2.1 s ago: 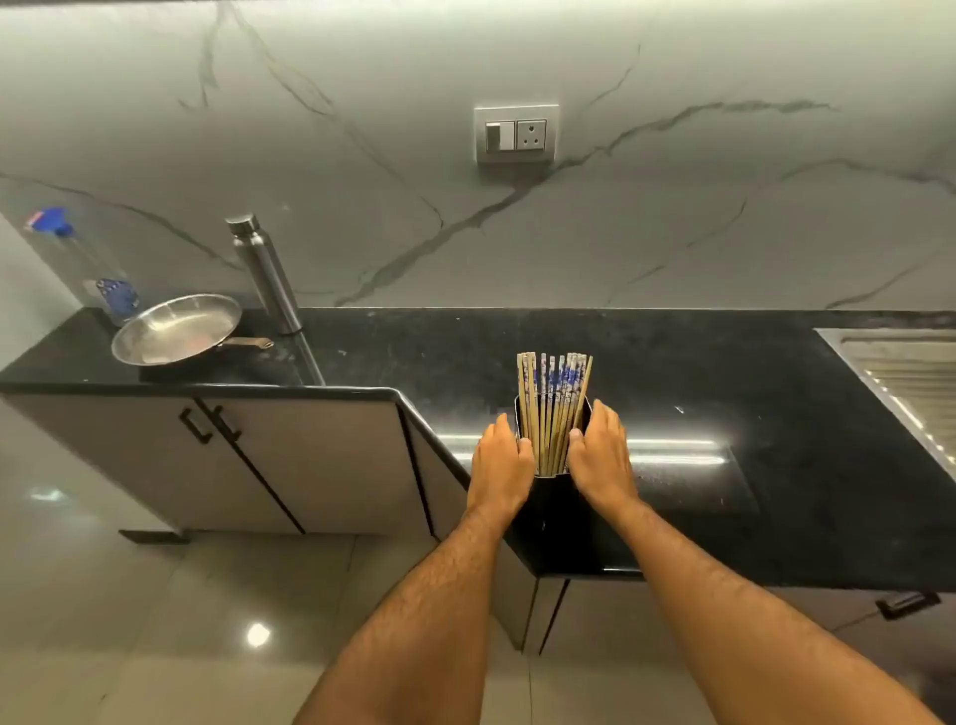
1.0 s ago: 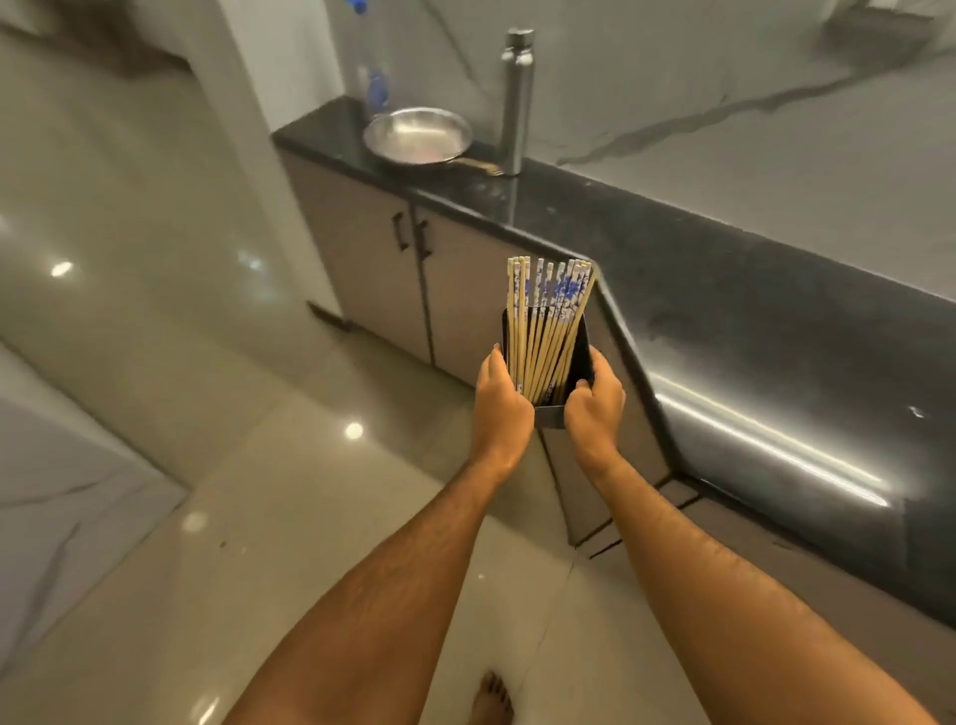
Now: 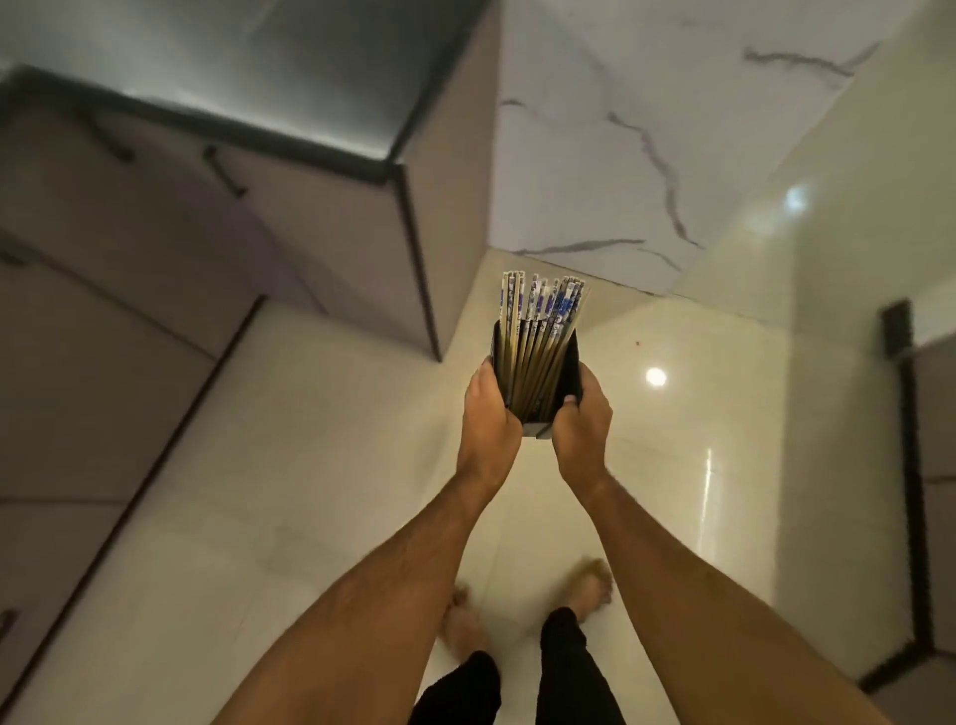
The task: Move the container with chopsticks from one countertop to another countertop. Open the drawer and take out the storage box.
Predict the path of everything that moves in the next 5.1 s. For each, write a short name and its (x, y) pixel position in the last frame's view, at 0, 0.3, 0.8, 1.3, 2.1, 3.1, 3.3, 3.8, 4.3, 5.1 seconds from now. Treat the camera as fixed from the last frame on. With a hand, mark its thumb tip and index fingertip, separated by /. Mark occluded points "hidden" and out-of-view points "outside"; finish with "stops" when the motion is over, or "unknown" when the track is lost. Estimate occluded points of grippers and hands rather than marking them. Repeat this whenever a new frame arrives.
black chopstick container: (535, 401) (319, 425) outside outside outside outside stops
left hand: (492, 405)/(490, 363) (281, 455)/(266, 411) outside outside outside outside outside outside outside outside
right hand: (558, 399)/(539, 362) (348, 408)/(317, 376) outside outside outside outside outside outside outside outside

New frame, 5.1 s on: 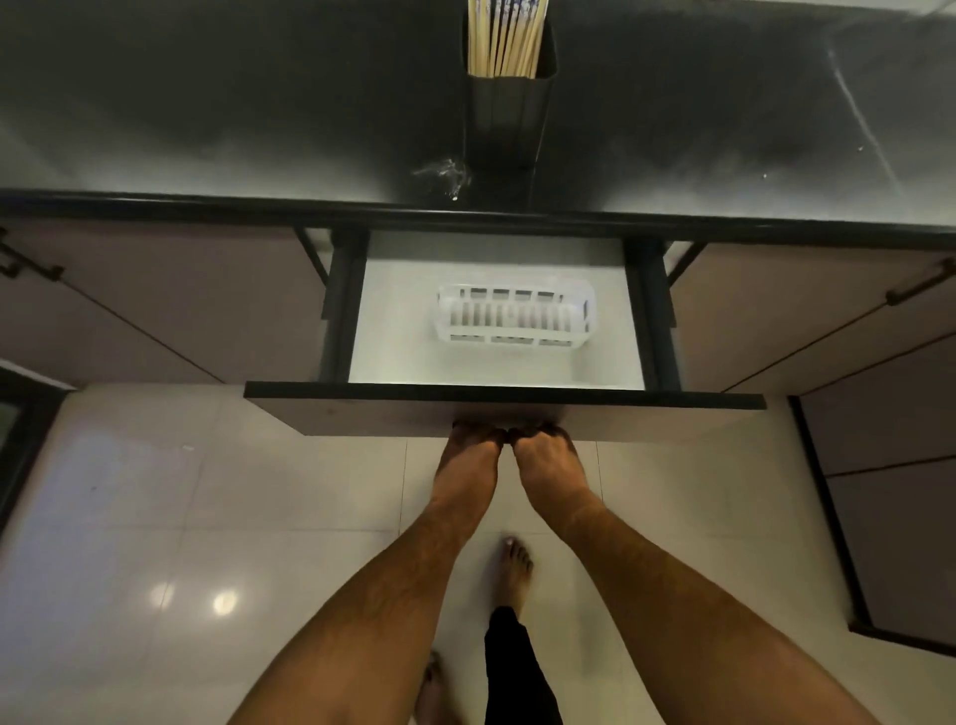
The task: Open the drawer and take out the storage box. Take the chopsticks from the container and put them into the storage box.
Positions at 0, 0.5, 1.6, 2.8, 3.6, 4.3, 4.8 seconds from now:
kitchen drawer with black handle: (502, 351) (501, 391) (514, 363) stops
bunch of blue-patterned wooden chopsticks: hidden hidden hidden hidden (480, 29) (482, 13) outside
left hand: (495, 442)/(500, 447) (503, 549)/(498, 526) (468, 480)/(478, 448) outside outside outside outside
right hand: (514, 459)/(511, 446) (520, 567)/(508, 531) (555, 485)/(561, 490) outside outside outside outside

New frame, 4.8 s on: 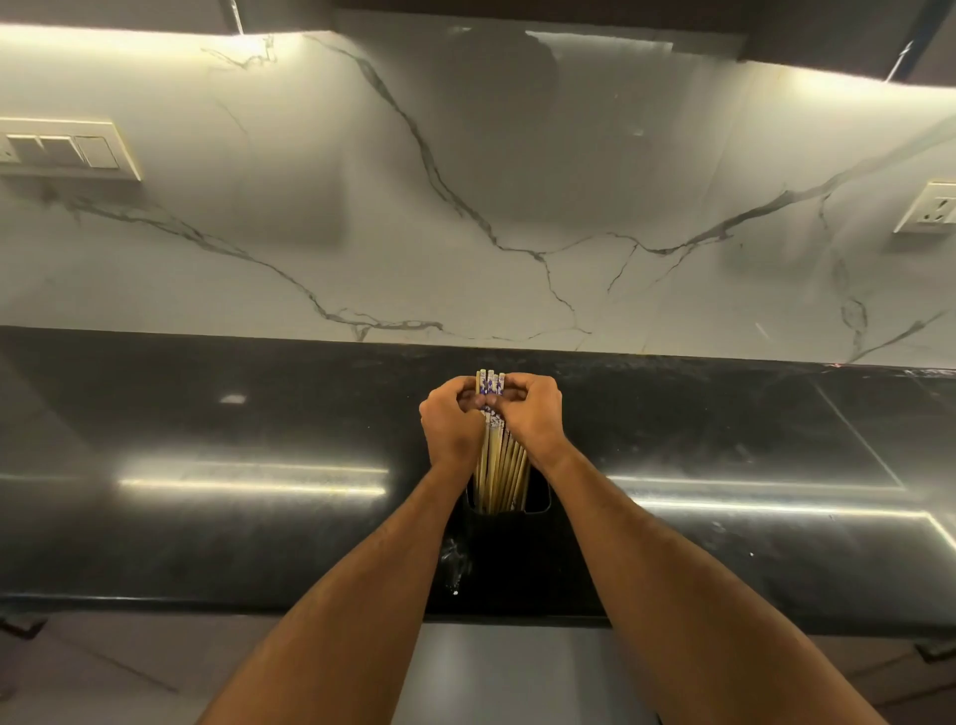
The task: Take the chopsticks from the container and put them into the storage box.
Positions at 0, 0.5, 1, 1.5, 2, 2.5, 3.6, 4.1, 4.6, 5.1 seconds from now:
bunch of blue-patterned wooden chopsticks: (491, 441) (526, 415) (569, 494) (587, 535) (584, 568) (557, 568) (531, 478) (578, 550) (571, 586) (552, 589)
single wooden chopstick: hidden hidden hidden hidden (565, 538) (586, 449) hidden hidden hidden hidden
left hand: (473, 404)/(483, 385) (514, 349)/(507, 326) (559, 390)/(553, 372) (579, 445)/(577, 416) (603, 489)/(593, 445) (573, 510)/(580, 494) (503, 430)/(513, 423) (584, 500)/(601, 498) (589, 535)/(602, 541) (564, 578)/(565, 578)
right hand: (481, 400)/(490, 383) (525, 351)/(520, 333) (561, 389)/(559, 375) (573, 430)/(580, 418) (574, 427)/(570, 434) (629, 339)/(631, 347) (585, 531)/(563, 499) (627, 367)/(598, 375) (566, 440)/(553, 472) (612, 563)/(612, 573)

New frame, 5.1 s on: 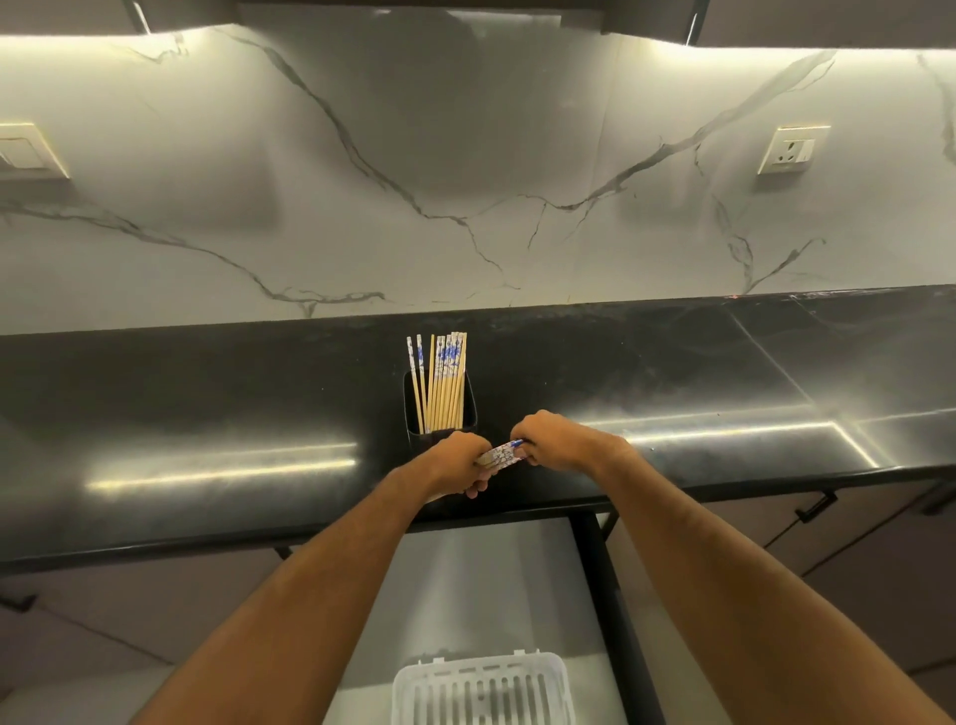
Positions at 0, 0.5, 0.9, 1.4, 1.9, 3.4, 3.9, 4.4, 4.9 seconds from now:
bunch of blue-patterned wooden chopsticks: (468, 471) (480, 544) (479, 668) (480, 701) (479, 687) outside outside outside hidden
left hand: (486, 472)/(489, 474) (481, 550)/(487, 548) (440, 675)/(456, 669) (446, 715)/(463, 695) (449, 712)/(458, 682) (443, 707)/(451, 697) (451, 646)/(450, 627) (426, 502)/(411, 463) (425, 381)/(422, 371)
right hand: (524, 455)/(524, 463) (520, 548)/(513, 546) (525, 677)/(513, 662) (517, 704)/(504, 686) (512, 702)/(506, 679) (510, 710)/(503, 692) (529, 645)/(512, 616) (503, 485)/(513, 444) (467, 370)/(476, 345)

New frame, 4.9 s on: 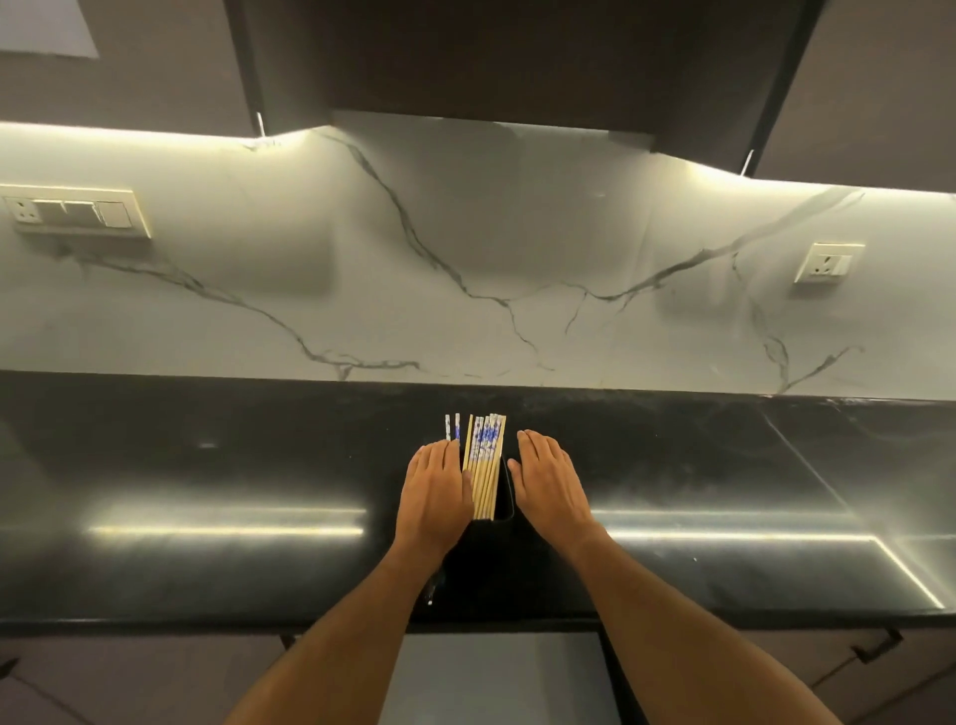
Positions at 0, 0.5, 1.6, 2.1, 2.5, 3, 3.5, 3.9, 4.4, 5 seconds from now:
bunch of blue-patterned wooden chopsticks: hidden hidden (457, 460) (467, 447) (485, 464) (492, 509) (467, 515) (485, 475) (494, 460) (504, 477)
single wooden chopstick: hidden hidden hidden hidden hidden (492, 505) (554, 394) (505, 356) (501, 440) hidden
left hand: (467, 466)/(463, 453) (454, 432)/(450, 433) (462, 431)/(463, 436) (472, 399)/(478, 398) (490, 405)/(497, 399) (503, 435)/(513, 440) (499, 465)/(507, 460) (454, 426)/(463, 419) (453, 427)/(459, 410) (531, 458)/(541, 460)
right hand: (511, 458)/(520, 432) (495, 431)/(501, 420) (497, 428)/(502, 422) (513, 379)/(519, 371) (499, 403)/(504, 388) (513, 409)/(511, 407) (600, 348)/(594, 341) (583, 402)/(581, 387) (560, 463)/(557, 455) (562, 374)/(544, 374)

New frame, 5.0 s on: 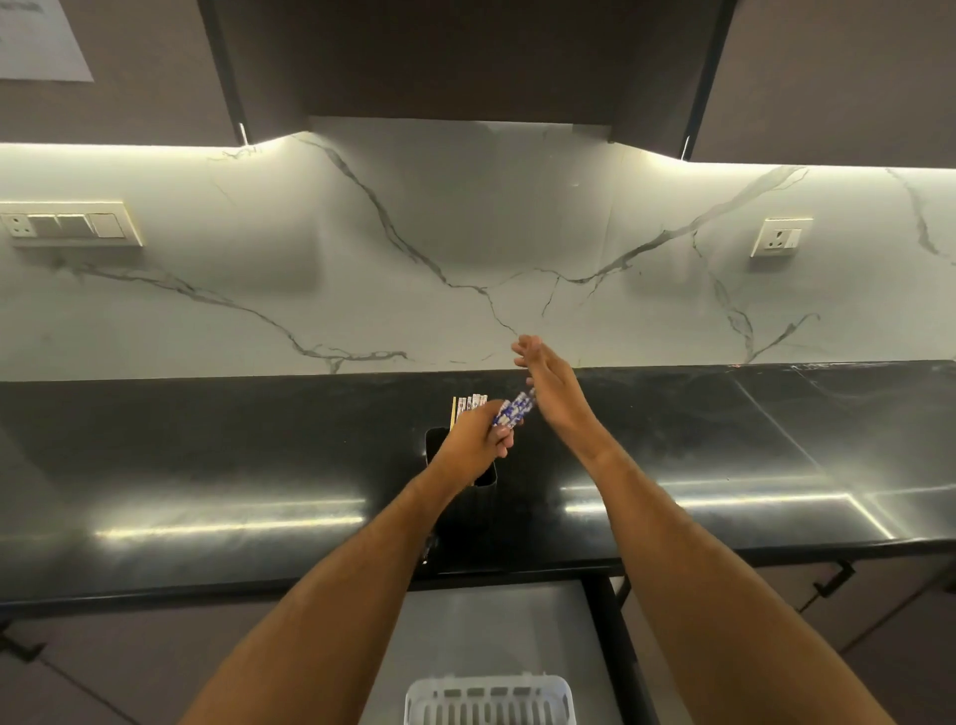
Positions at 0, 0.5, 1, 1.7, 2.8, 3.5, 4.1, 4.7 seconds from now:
bunch of blue-patterned wooden chopsticks: (481, 439) (461, 460) (468, 495) (490, 634) (489, 712) (490, 711) outside outside
left hand: (505, 422)/(515, 424) (500, 417)/(500, 427) (479, 497)/(483, 499) (466, 652)/(474, 647) (454, 723)/(463, 698) (461, 723)/(468, 684) (462, 652)/(449, 605) (454, 478)/(437, 442)
right hand: (525, 342)/(513, 347) (492, 422)/(487, 406) (529, 466)/(527, 458) (524, 639)/(524, 648) (523, 720)/(517, 704) (523, 719)/(512, 701) (507, 650)/(517, 594) (490, 481)/(507, 441)

